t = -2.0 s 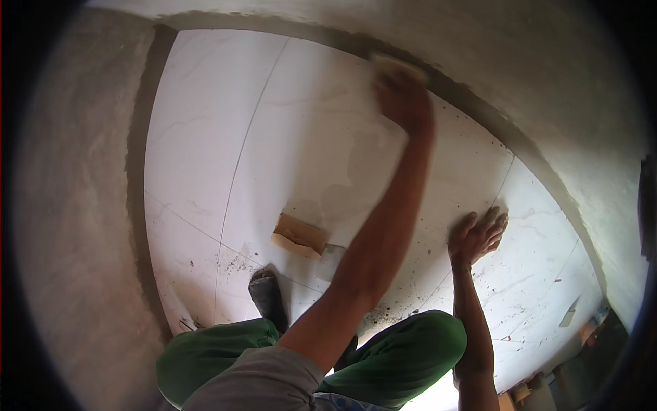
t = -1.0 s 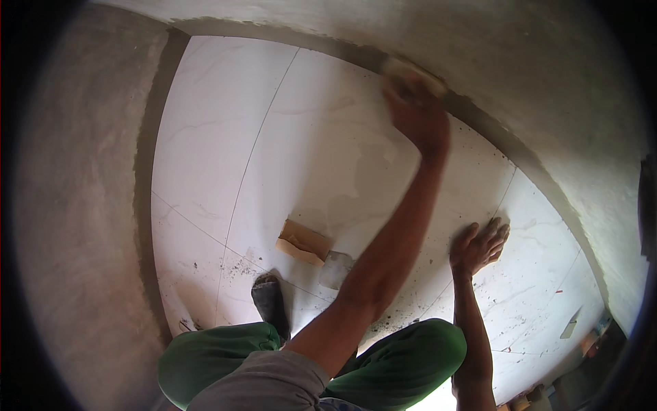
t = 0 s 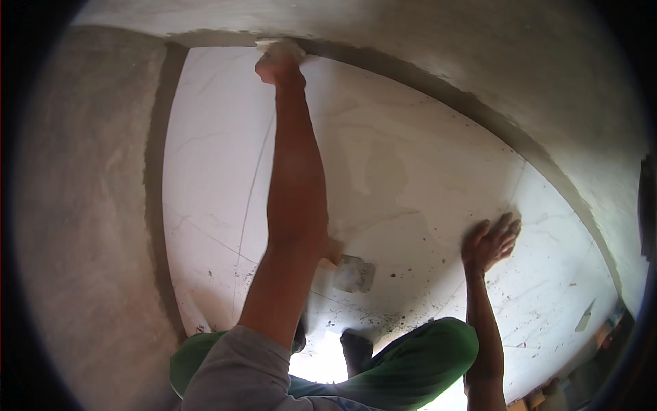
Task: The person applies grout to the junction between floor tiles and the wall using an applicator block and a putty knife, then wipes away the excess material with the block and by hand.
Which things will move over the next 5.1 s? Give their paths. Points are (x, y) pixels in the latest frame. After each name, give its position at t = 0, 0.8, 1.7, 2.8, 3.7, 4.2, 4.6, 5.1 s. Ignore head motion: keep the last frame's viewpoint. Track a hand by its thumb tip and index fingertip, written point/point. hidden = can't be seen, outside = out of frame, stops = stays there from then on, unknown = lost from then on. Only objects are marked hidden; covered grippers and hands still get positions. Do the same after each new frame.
yellowish sponge applicator block: (280, 47) (444, 94) (427, 95) (437, 86) (388, 76) (372, 66) (305, 53) (459, 157)
left hand: (275, 41)/(284, 48) (436, 86)/(423, 91) (428, 98)/(418, 102) (437, 84)/(429, 89) (395, 75)/(384, 85) (375, 65)/(364, 75) (324, 51)/(321, 64) (449, 153)/(453, 150)

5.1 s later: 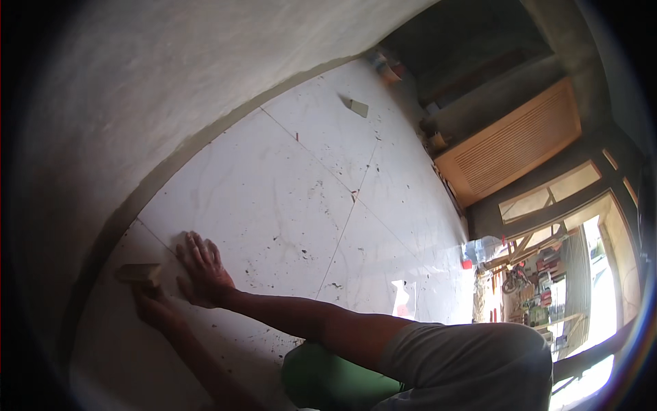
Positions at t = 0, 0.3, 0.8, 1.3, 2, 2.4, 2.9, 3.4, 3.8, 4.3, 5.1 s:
yellowish sponge applicator block: (139, 274) (164, 276) (173, 297) (219, 357) (258, 361) (193, 368) (150, 405) (274, 200) (318, 240) (322, 250) (297, 253)
left hand: (132, 287)/(134, 277) (150, 285)/(154, 270) (162, 290)/(160, 297) (218, 355)/(213, 348) (262, 363)/(243, 358) (194, 376)/(187, 363) outside/(130, 372) (140, 327)/(131, 312) (167, 376)/(157, 365) (180, 354)/(173, 347) outside/(523, 410)
right hand: (181, 280)/(182, 244) (179, 286)/(180, 249) (219, 341)/(204, 311) (250, 353)/(224, 332) (269, 358)/(256, 348) (251, 380)/(244, 363) (165, 407)/(146, 372) (285, 180)/(289, 172) (322, 231)/(320, 220) (324, 242)/(326, 236) (295, 244)/(302, 239)

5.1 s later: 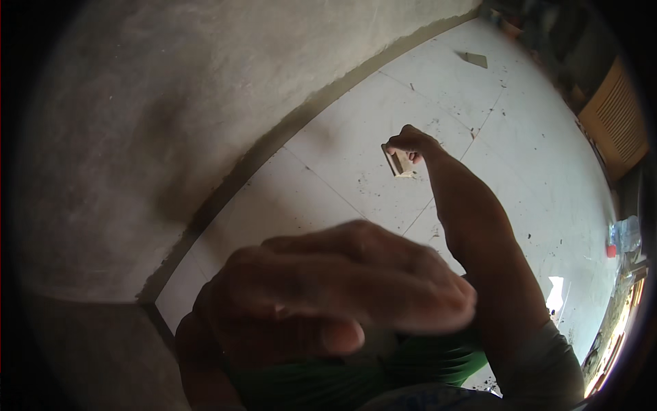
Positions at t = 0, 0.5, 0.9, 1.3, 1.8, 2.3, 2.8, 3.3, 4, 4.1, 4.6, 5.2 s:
yellowish sponge applicator block: (397, 161) (386, 162) (351, 94) (265, 175) (256, 165) (245, 181) (244, 171) (258, 159) (302, 129) (270, 160) (253, 176) (226, 199)
left hand: (387, 333)/(457, 252) (374, 389)/(458, 316) (227, 239)/(227, 225) (211, 277)/(200, 276) (204, 280)/(192, 280) (207, 281)/(195, 280) (204, 290)/(192, 286) (204, 287)/(193, 283) (208, 286)/(196, 281) stops
right hand: (392, 151)/(404, 152) (380, 153)/(389, 150) (346, 80)/(351, 89) (260, 168)/(266, 171) (252, 171)/(255, 175) (244, 181)/(252, 185) (248, 165)/(258, 165) (261, 151)/(268, 152) (297, 130)/(296, 137) (273, 153)/(281, 159) (254, 172)/(256, 176) (227, 196)/(228, 197)

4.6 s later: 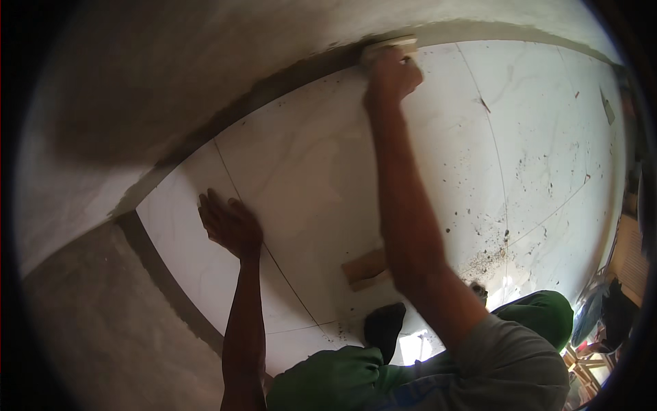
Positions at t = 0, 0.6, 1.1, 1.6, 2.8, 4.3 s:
yellowish sponge applicator block: (390, 49) (348, 59) (316, 65) (333, 67) (528, 294) (525, 260)
brown wooden float: (365, 270) (365, 270) (365, 270) (365, 270) (380, 259) (500, 280)
left hand: (233, 195)/(210, 188) (236, 195)/(213, 187) (233, 200)/(208, 193) (242, 190)/(217, 182) (381, 262)/(369, 230) (491, 262)/(482, 255)
right hand: (399, 47)/(392, 53) (338, 63)/(332, 63) (279, 84)/(278, 89) (326, 71)/(321, 77) (528, 297)/(532, 285) (550, 271)/(542, 264)

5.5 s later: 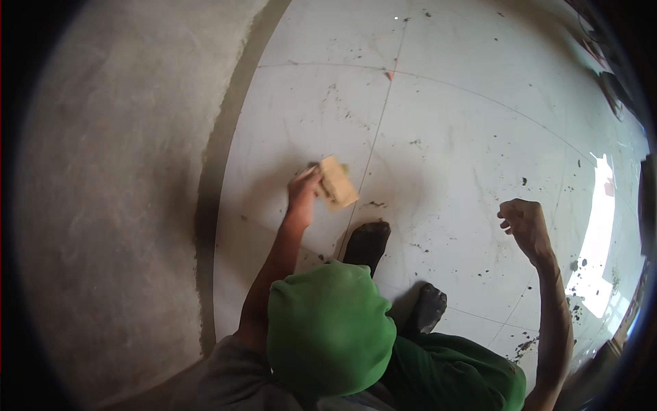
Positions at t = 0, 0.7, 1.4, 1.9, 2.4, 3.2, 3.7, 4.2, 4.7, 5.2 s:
yellowish sponge applicator block: hidden (264, 147) (264, 147) (264, 147) (289, 151) (359, 177) stops
brown wooden float: (335, 183) (283, 217) stops
flat grey putty knife: (290, 310) (290, 310) (287, 304) (281, 180) (300, 87) (312, 113) (325, 122) (316, 136) (226, 198) (241, 219)
small reddish stick: (244, 219) (244, 219) (244, 219) (244, 219) (244, 219) (246, 220) (257, 256) (269, 289) (282, 319) (280, 321)
left hand: (319, 169)/(326, 166) (268, 210)/(264, 208) (305, 307)/(281, 302) (287, 180)/(289, 182) (300, 149)/(281, 141) (248, 216)/(249, 223) (242, 215)/(245, 220) (249, 238)/(251, 240) (282, 320)/(286, 320) (281, 323)/(285, 324)
right hand: (508, 202)/(504, 216) (414, 113)/(415, 112) (400, 86)/(397, 81) (296, 172)/(293, 163) (313, 79)/(323, 83) (325, 98)/(321, 103) (337, 107)/(333, 110) (327, 125)/(329, 127) (226, 193)/(231, 191) (249, 216)/(256, 214)

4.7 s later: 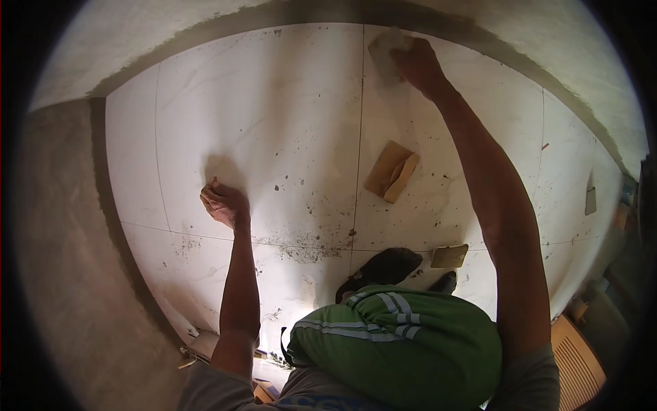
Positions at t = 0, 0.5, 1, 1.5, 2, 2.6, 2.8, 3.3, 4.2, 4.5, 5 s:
flat grey putty knife: (388, 57) (364, 99) (367, 48) (354, 111) (362, 122) (353, 172) (358, 183) (356, 237) (380, 152) (475, 132) (478, 169)
left hand: (216, 184)/(217, 186) (211, 185)/(212, 189) (211, 184)/(211, 187) (209, 186)/(210, 190) (211, 181)/(211, 185) (208, 184)/(205, 185) (211, 179)/(209, 181) (271, 203)/(272, 196) (353, 236)/(350, 235) (355, 243)/(352, 240) (354, 241)/(347, 244)
right hand: (392, 50)/(390, 51) (371, 106)/(375, 116) (376, 46)/(375, 53) (367, 105)/(376, 108) (367, 135)/(376, 140) (355, 183)/(363, 190) (357, 196)/(366, 204) (353, 246)/(360, 248) (386, 150)/(390, 165) (472, 138)/(484, 156) (476, 177)/(481, 191)

